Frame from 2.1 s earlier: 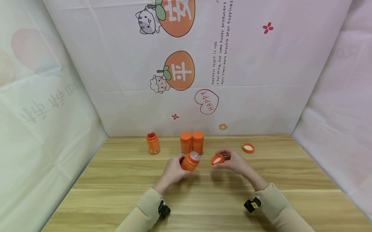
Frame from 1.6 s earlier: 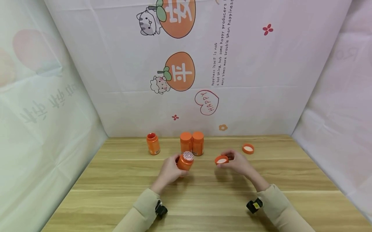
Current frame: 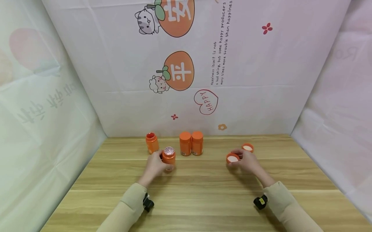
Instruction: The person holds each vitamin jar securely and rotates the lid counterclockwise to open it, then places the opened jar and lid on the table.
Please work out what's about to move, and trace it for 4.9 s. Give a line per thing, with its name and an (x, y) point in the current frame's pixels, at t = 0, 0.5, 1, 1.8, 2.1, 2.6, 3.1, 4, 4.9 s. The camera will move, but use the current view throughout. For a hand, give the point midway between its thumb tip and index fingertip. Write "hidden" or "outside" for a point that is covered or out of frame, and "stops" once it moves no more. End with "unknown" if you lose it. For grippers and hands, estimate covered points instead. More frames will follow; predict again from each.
orange vitamin jar with foil seal: (169, 159) (164, 158) (158, 156) (155, 155) (153, 154) (150, 153) stops
orange lid with white liner: (232, 159) (236, 159) (239, 160) (244, 159) (246, 159) (249, 158) stops
left hand: (174, 160) (168, 159) (164, 157) (159, 155) (157, 155) (155, 154) (153, 153) stops
right hand: (234, 158) (238, 158) (241, 159) (247, 158) (249, 158) (251, 158) (253, 158) (254, 157) (256, 158)

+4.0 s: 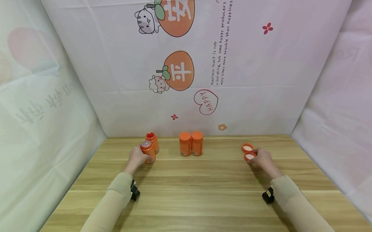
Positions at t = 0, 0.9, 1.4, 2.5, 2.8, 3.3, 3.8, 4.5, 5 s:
left hand: (152, 153) (151, 153) (149, 154) (150, 162) (154, 163) (161, 162) (168, 160) (176, 155) (179, 152)
right hand: (254, 158) (256, 158) (259, 160) (253, 171) (249, 171) (241, 164) (234, 163) (229, 161) (225, 158)

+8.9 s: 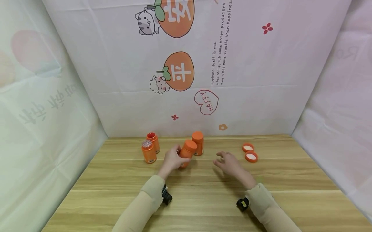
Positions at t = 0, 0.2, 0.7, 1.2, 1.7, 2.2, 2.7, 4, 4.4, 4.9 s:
orange vitamin jar: (187, 155) (187, 156) (188, 158) (191, 160) (192, 162) (195, 163) (197, 166) (198, 170) stops
orange screw lid: (191, 146) (192, 147) (195, 150) (198, 154) (200, 156) (204, 158) (205, 161) (207, 165) stops
left hand: (190, 156) (191, 157) (191, 160) (194, 163) (196, 165) (199, 167) (201, 170) (203, 174) stops
right hand: (219, 157) (218, 158) (217, 157) (216, 157) (212, 155) (209, 154) (206, 155) (205, 162) stops

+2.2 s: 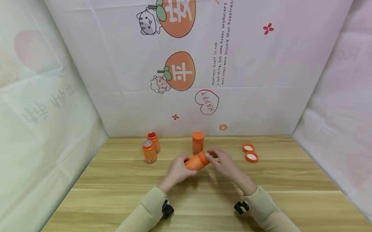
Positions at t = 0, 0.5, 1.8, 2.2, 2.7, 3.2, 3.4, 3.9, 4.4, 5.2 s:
orange vitamin jar: (195, 163) (197, 165) (198, 170) (199, 171) (198, 172) (198, 171) (198, 172) (199, 170) (198, 169) (198, 166)
orange screw lid: (204, 158) (206, 161) (207, 165) stops
left hand: (199, 166) (201, 169) (204, 173) (205, 176) (205, 176) (204, 175) (204, 175) (204, 173) (204, 172) (203, 169)
right hand: (209, 153) (206, 155) (206, 162) (207, 164) (206, 163) (207, 164) (206, 164) (206, 159) stops

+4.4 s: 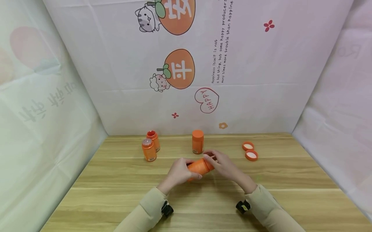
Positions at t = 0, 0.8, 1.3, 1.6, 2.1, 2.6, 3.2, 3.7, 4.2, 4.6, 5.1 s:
right hand: (207, 155) (208, 157) (208, 157) (208, 158) (208, 160) (210, 163) (211, 154) (211, 153) (211, 156) stops

